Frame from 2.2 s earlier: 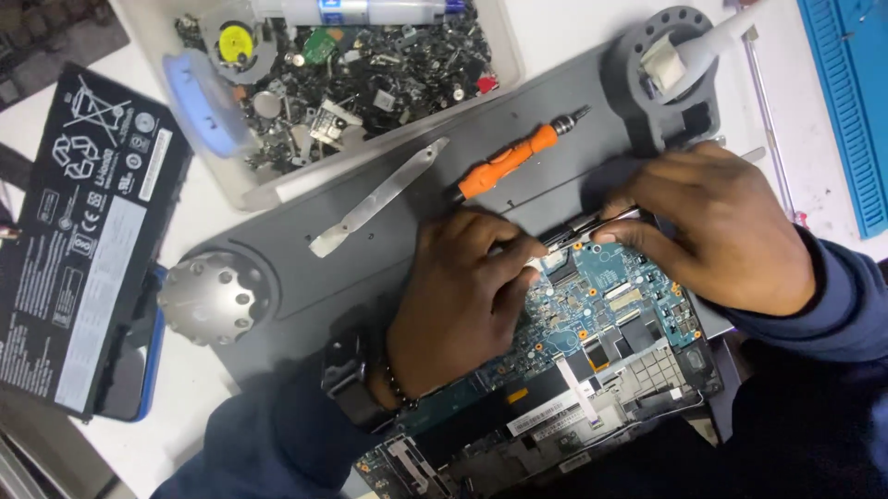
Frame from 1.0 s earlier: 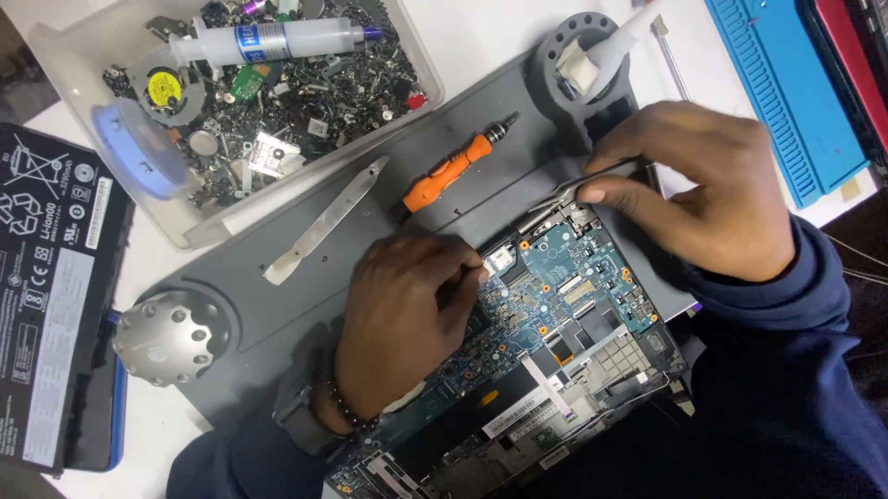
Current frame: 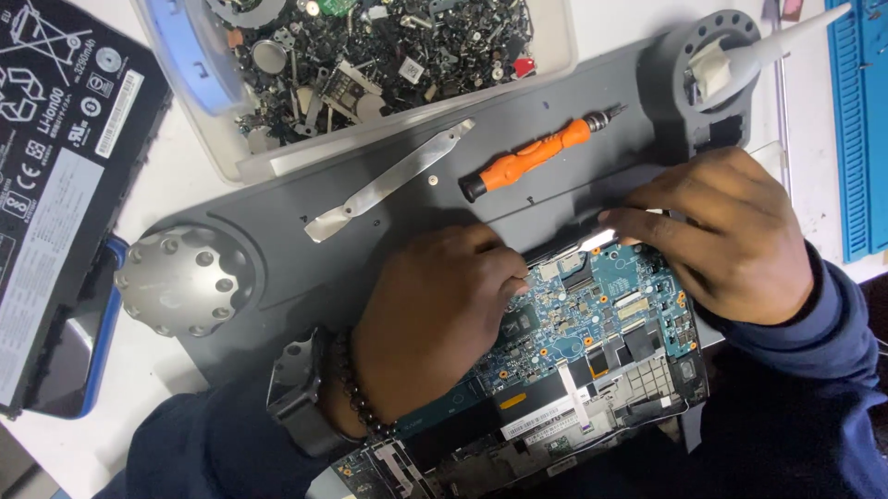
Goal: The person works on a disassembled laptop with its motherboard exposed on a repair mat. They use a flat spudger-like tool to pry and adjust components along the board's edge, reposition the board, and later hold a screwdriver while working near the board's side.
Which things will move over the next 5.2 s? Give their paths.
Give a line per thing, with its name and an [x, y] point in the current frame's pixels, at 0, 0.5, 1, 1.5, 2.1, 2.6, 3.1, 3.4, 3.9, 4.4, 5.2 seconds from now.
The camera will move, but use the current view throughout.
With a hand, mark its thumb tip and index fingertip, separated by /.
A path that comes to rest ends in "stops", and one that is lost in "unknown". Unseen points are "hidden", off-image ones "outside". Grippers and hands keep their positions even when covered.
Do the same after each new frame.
metal tweezers: [608, 236] [598, 233] [593, 236] [594, 235] [594, 241] [591, 237] [614, 228] [590, 239] [576, 234] [562, 242] [551, 241]
thin antenna cable: [544, 259] [531, 258] [493, 279] [414, 294] [458, 283] [486, 268] [495, 281] [494, 281] [486, 280] [484, 285] [470, 288]
left hand: [519, 283]/[515, 291] [491, 280]/[484, 304] [471, 336]/[477, 347] [468, 356]/[468, 309] [471, 327]/[467, 315] [492, 321]/[477, 263] [459, 321]/[471, 318] [457, 328]/[469, 328] [453, 321]/[463, 318] [444, 323]/[465, 312] [414, 346]/[440, 356]
right hand: [630, 222]/[609, 218] [627, 210]/[602, 219] [616, 223]/[595, 221] [621, 213]/[599, 222] [615, 214]/[598, 224] [608, 210]/[596, 222] [645, 196]/[620, 219] [606, 218]/[592, 222] [591, 208]/[584, 220] [569, 226]/[568, 227] [568, 220]/[557, 227]

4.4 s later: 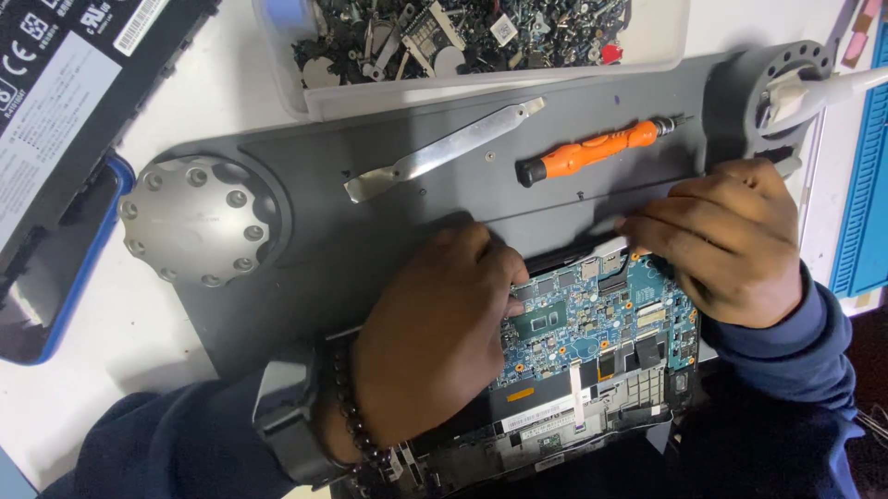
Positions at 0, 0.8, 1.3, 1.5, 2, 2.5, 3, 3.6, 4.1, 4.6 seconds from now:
metal tweezers: [619, 243] [609, 240] [603, 250] [602, 254] [599, 258] [584, 259] [577, 263] [574, 261] [573, 265] [623, 355]
thin antenna cable: [534, 274] [516, 277] [497, 280] [512, 283] [517, 279] [514, 281] [510, 285] [496, 294] [483, 303] [455, 328]
left hand: [483, 308]/[511, 300] [446, 328]/[477, 342] [478, 325]/[486, 338] [463, 343]/[479, 345] [463, 319]/[487, 319] [460, 320]/[477, 334] [487, 326]/[481, 319] [500, 321]/[462, 320] [452, 332]/[430, 358] [432, 331]/[437, 352]
right hand: [632, 228]/[627, 229] [633, 221]/[617, 227] [624, 237]/[608, 234] [619, 246]/[607, 237] [610, 251]/[610, 241] [607, 261]/[590, 245] [607, 269]/[582, 248] [594, 263]/[576, 246] [606, 259]/[576, 251] [586, 343]/[578, 283]

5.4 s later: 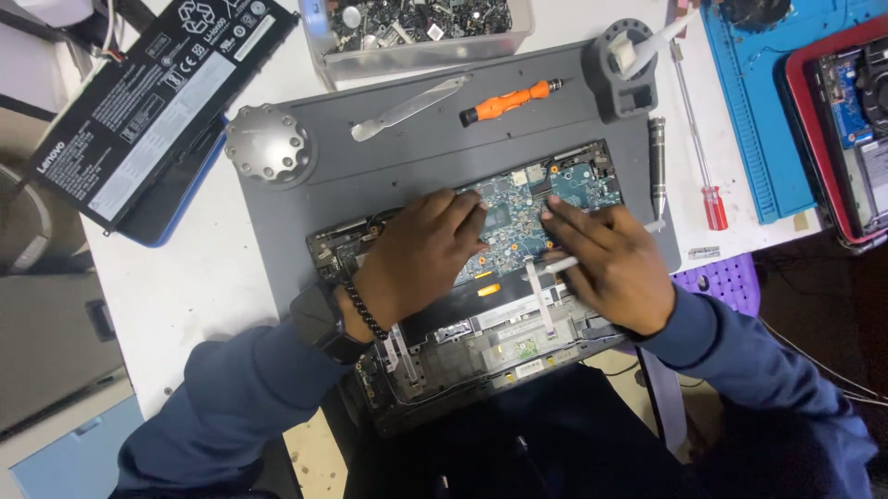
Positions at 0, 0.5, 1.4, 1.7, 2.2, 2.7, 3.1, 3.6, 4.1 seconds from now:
metal tweezers: [569, 262] [601, 274] [627, 271] [694, 277] [708, 281] [707, 300] [711, 292] [562, 302] [435, 241]
thin antenna cable: hidden hidden [409, 208] [411, 209] [414, 211] [393, 220] [391, 222] [397, 220] [379, 227]
left hand: [486, 243]/[478, 213] [501, 233]/[494, 213] [542, 216]/[546, 188] [474, 261]/[479, 223] [402, 239]/[405, 215] [343, 224]/[367, 215] [372, 250]/[375, 230] [376, 243]/[376, 230] [360, 244]/[365, 240]
right hand: [556, 255]/[543, 214] [567, 260]/[566, 218] [601, 249]/[595, 213] [667, 252]/[663, 233] [666, 254]/[673, 238] [663, 268]/[672, 252] [659, 271]/[662, 257] [532, 287]/[521, 266] [412, 238]/[398, 221]

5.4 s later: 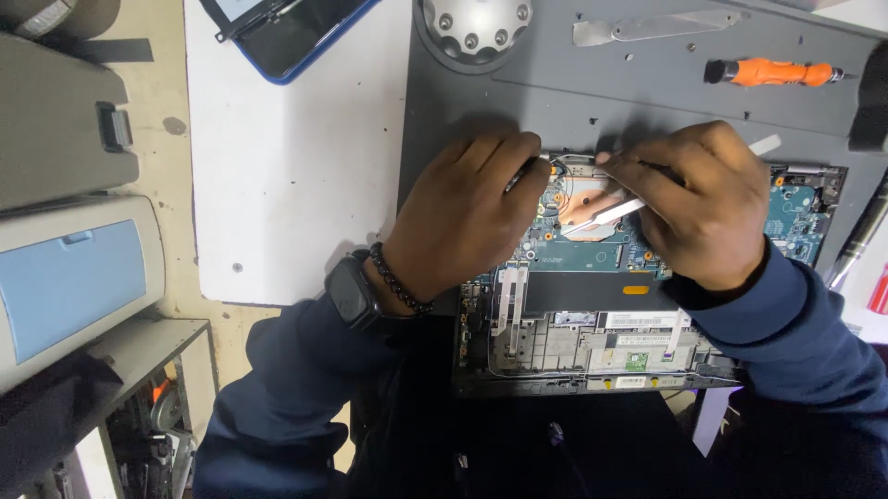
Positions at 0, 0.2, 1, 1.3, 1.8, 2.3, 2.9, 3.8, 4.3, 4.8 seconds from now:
metal tweezers: [627, 208] [643, 203] [657, 203] [622, 225] [615, 215] [612, 222] [606, 231] [605, 237] [610, 234] [630, 244]
thin antenna cable: [574, 157] [576, 158] [593, 157] [589, 159] [580, 154] [579, 158] [568, 159] [559, 160] [564, 163] [570, 167]
left hand: [531, 177]/[538, 172] [539, 179]/[539, 171] [583, 194]/[576, 179] [583, 186]/[577, 171] [570, 185]/[573, 164] [552, 186]/[560, 161] [529, 180]/[547, 156] [535, 205]/[546, 173] [556, 220]/[551, 194] [536, 209]/[552, 196]
right hand: [644, 155]/[606, 158] [664, 158]/[612, 159] [663, 169]/[631, 166] [644, 173]/[610, 170] [617, 185]/[607, 171] [632, 169]/[593, 159] [601, 181]/[582, 163] [623, 185]/[575, 169] [653, 201]/[583, 170] [665, 212]/[590, 177]

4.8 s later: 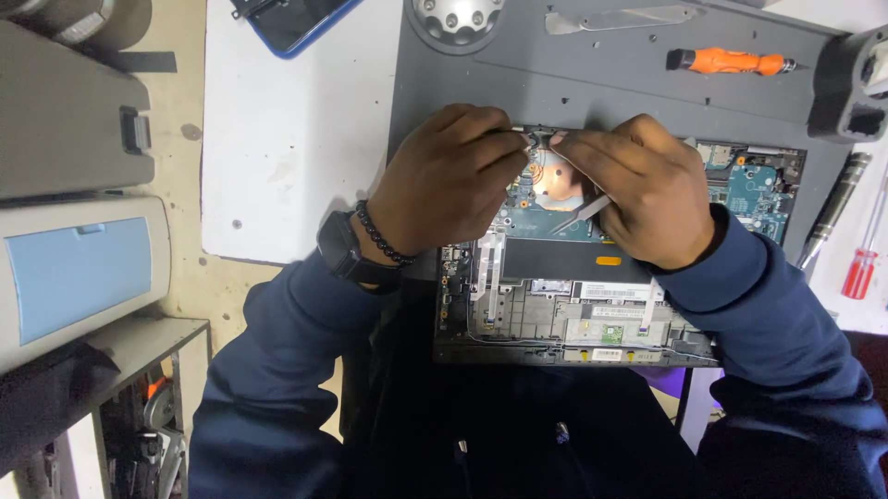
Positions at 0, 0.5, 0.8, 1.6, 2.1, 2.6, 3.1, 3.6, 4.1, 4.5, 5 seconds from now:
metal tweezers: [597, 205] [597, 206] [603, 207] [596, 208] [591, 211] [587, 213] [603, 195] [591, 206] [586, 207] [576, 209] [599, 205]
left hand: [510, 170]/[524, 158] [508, 170]/[519, 160] [500, 149]/[503, 158] [504, 161]/[532, 149] [499, 158]/[540, 141] [504, 159]/[536, 140] [526, 163]/[511, 144] [507, 147]/[499, 141] [511, 150]/[517, 140] [520, 164]/[525, 151] [526, 171]/[538, 162]
right hand: [629, 176]/[558, 141] [630, 172]/[553, 141] [624, 164]/[562, 141] [634, 176]/[557, 141] [636, 181]/[551, 141] [619, 174]/[550, 140] [622, 165]/[569, 135] [621, 182]/[556, 131] [615, 181]/[555, 134] [592, 172]/[567, 149] [612, 161]/[577, 145]

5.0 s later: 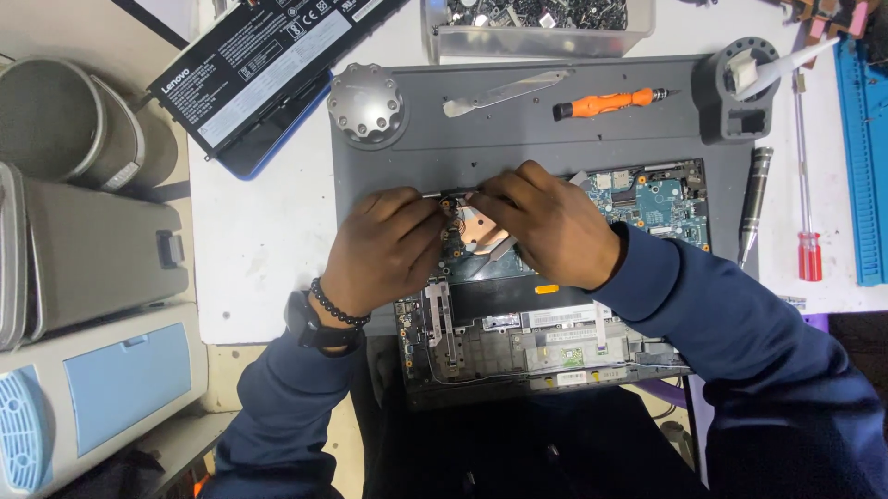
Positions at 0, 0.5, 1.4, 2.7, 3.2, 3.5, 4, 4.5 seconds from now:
metal tweezers: [505, 245] [501, 250] [549, 225] outside outside [877, 320] [804, 279] [803, 296]
left hand: [436, 230]/[445, 221] [438, 232]/[444, 223] [438, 232]/[442, 226] [444, 243]/[443, 223] [582, 323]/[592, 242] [445, 372]/[435, 300] [343, 346]/[346, 331] [334, 327]/[336, 310]
right hand: [504, 208]/[474, 201] [497, 209]/[472, 204] [525, 213]/[503, 175] outside/[847, 177] outside [832, 304]/[850, 284] [794, 290]/[803, 272] [797, 293]/[790, 278]

